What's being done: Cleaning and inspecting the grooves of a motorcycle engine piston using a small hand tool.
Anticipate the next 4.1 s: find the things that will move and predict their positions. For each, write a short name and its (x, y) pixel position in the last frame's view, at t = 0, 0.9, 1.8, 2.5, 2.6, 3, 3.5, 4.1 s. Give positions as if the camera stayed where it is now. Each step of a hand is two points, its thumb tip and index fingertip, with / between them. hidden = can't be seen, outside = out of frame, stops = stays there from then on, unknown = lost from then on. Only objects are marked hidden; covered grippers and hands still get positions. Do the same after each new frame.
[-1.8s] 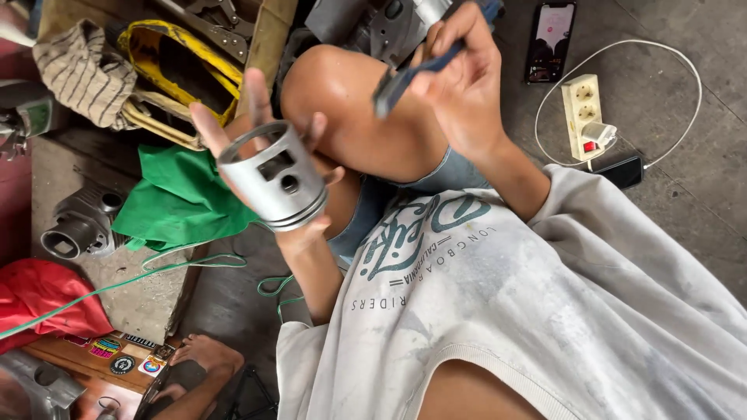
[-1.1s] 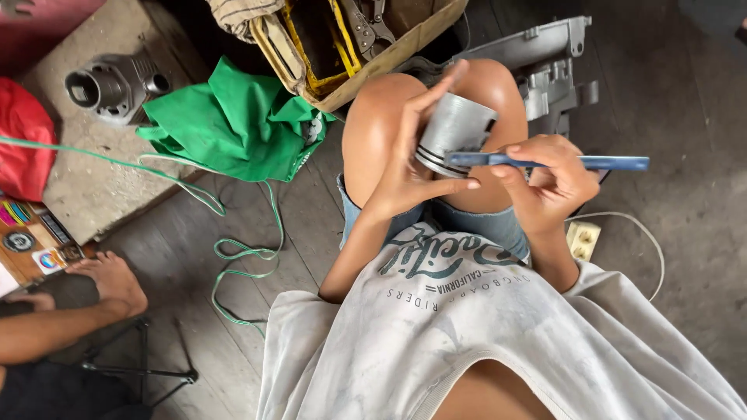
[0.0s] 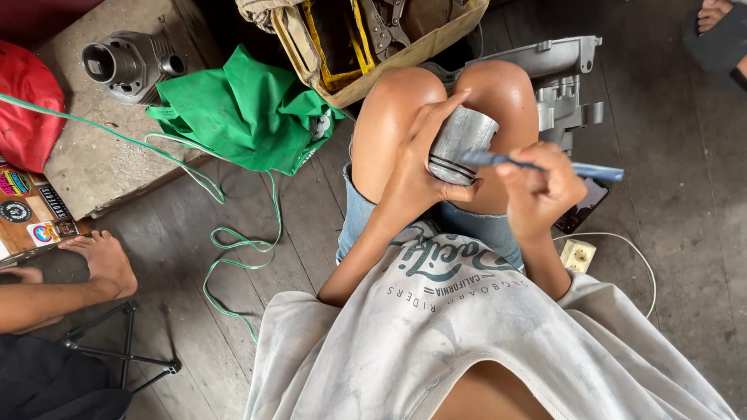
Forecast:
blue-handled small brush: (542, 166) (567, 150) (544, 166) (556, 172) (539, 173) (551, 167) (571, 147) (537, 169)
left hand: (487, 187)/(466, 91) (491, 200)/(476, 101) stops
right hand: (502, 162)/(515, 158) (530, 140)/(539, 137) (491, 165)/(504, 159) (489, 163)/(502, 158) (483, 168)/(496, 162) (487, 161)/(500, 156) (520, 135)/(532, 133) (490, 163)/(501, 162)

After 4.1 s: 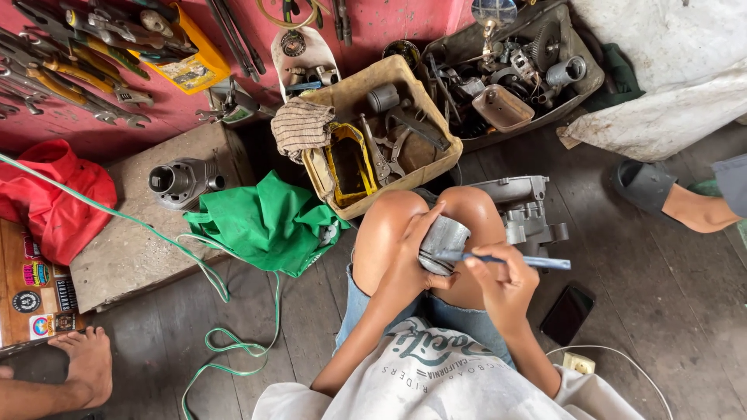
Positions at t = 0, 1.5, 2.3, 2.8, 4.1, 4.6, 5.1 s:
blue-handled small brush: (502, 259) (526, 244) (522, 241) (501, 254) (498, 255) (503, 256) (525, 241)
right hand: (466, 253)/(474, 254) (492, 236)/(497, 236) (488, 235)/(494, 235) (464, 251)/(470, 250) (460, 254)/(467, 252) (462, 250)/(466, 249) (487, 232)/(490, 234)

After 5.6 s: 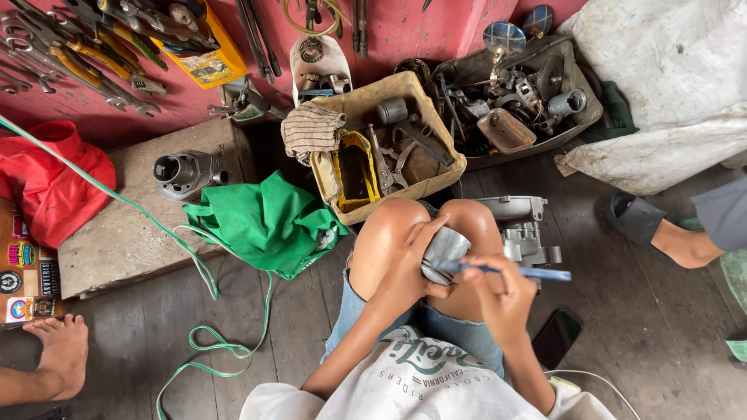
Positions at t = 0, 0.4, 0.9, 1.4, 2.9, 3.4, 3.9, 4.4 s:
blue-handled small brush: (504, 271) (502, 268) (501, 273) (517, 264) (530, 247) (519, 256) (505, 267) (501, 266)
left hand: (460, 296)/(448, 218) (459, 296)/(447, 219) (459, 295)/(447, 219) (458, 295)/(447, 221) (466, 279)/(441, 210) (459, 284)/(435, 212) (455, 287)/(440, 213) (452, 286)/(439, 214)
right hand: (460, 264)/(467, 260) (467, 261)/(470, 260) (461, 262)/(467, 265) (472, 250)/(479, 251) (501, 234)/(505, 234) (488, 244)/(491, 243) (466, 258)/(474, 257) (463, 255)/(470, 256)

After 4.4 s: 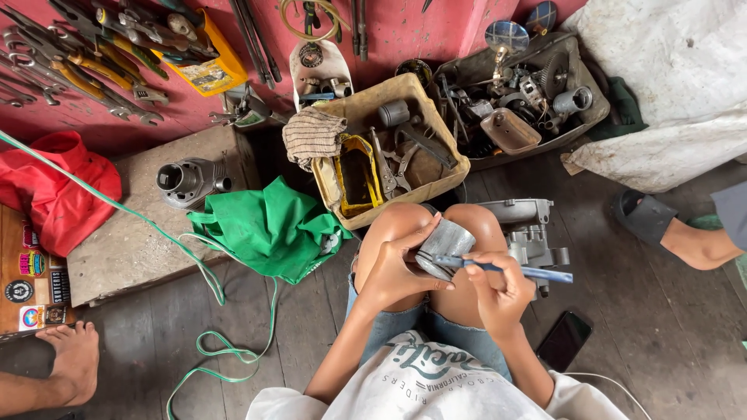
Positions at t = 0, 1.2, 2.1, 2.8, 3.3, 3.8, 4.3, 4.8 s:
blue-handled small brush: (503, 268) (504, 267) (506, 267) (524, 257) (512, 269) (507, 275) (508, 278) (516, 271)
right hand: (464, 258)/(472, 258) (468, 260)/(474, 260) (458, 255)/(467, 256) (482, 239)/(487, 241) (467, 255)/(474, 257) (462, 260)/(473, 265) (457, 262)/(466, 267) (468, 254)/(477, 258)

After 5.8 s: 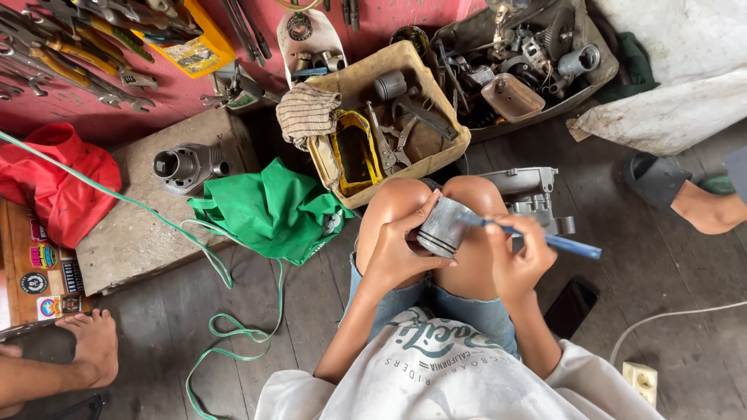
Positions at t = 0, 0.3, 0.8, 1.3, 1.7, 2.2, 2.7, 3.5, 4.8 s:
blue-handled small brush: (531, 234) (530, 233) (536, 228) (526, 233) (526, 231) (518, 242) (499, 252) (529, 228) (530, 223)
right hand: (484, 216)/(493, 221) (487, 215)/(495, 221) (496, 209)/(502, 215) (489, 216)/(495, 219) (487, 212)/(493, 217) (470, 223)/(481, 226) (452, 236)/(463, 241) (489, 214)/(493, 217) (485, 207)/(490, 216)

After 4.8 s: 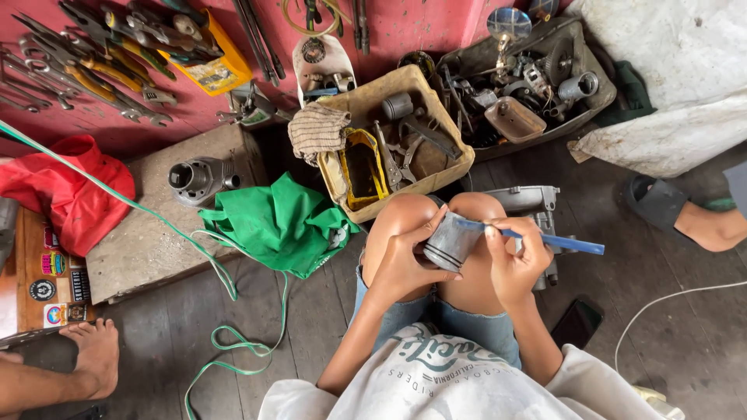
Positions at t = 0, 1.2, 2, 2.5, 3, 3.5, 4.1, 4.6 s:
blue-handled small brush: (531, 236) (512, 254) (511, 268) (528, 251) (515, 245) (508, 256) (525, 242) (505, 261)
left hand: (462, 278)/(447, 204) (458, 280)/(447, 211) (453, 287)/(451, 219) (452, 287)/(447, 217) (453, 285)/(436, 216) (449, 284)/(440, 214) (453, 285)/(443, 216) (447, 289)/(445, 217)
right hand: (489, 219)/(493, 228) (467, 243)/(474, 246) (463, 255)/(471, 259) (486, 231)/(484, 235) (472, 230)/(472, 235) (464, 244)/(464, 249) (489, 228)/(486, 234) (464, 251)/(467, 255)

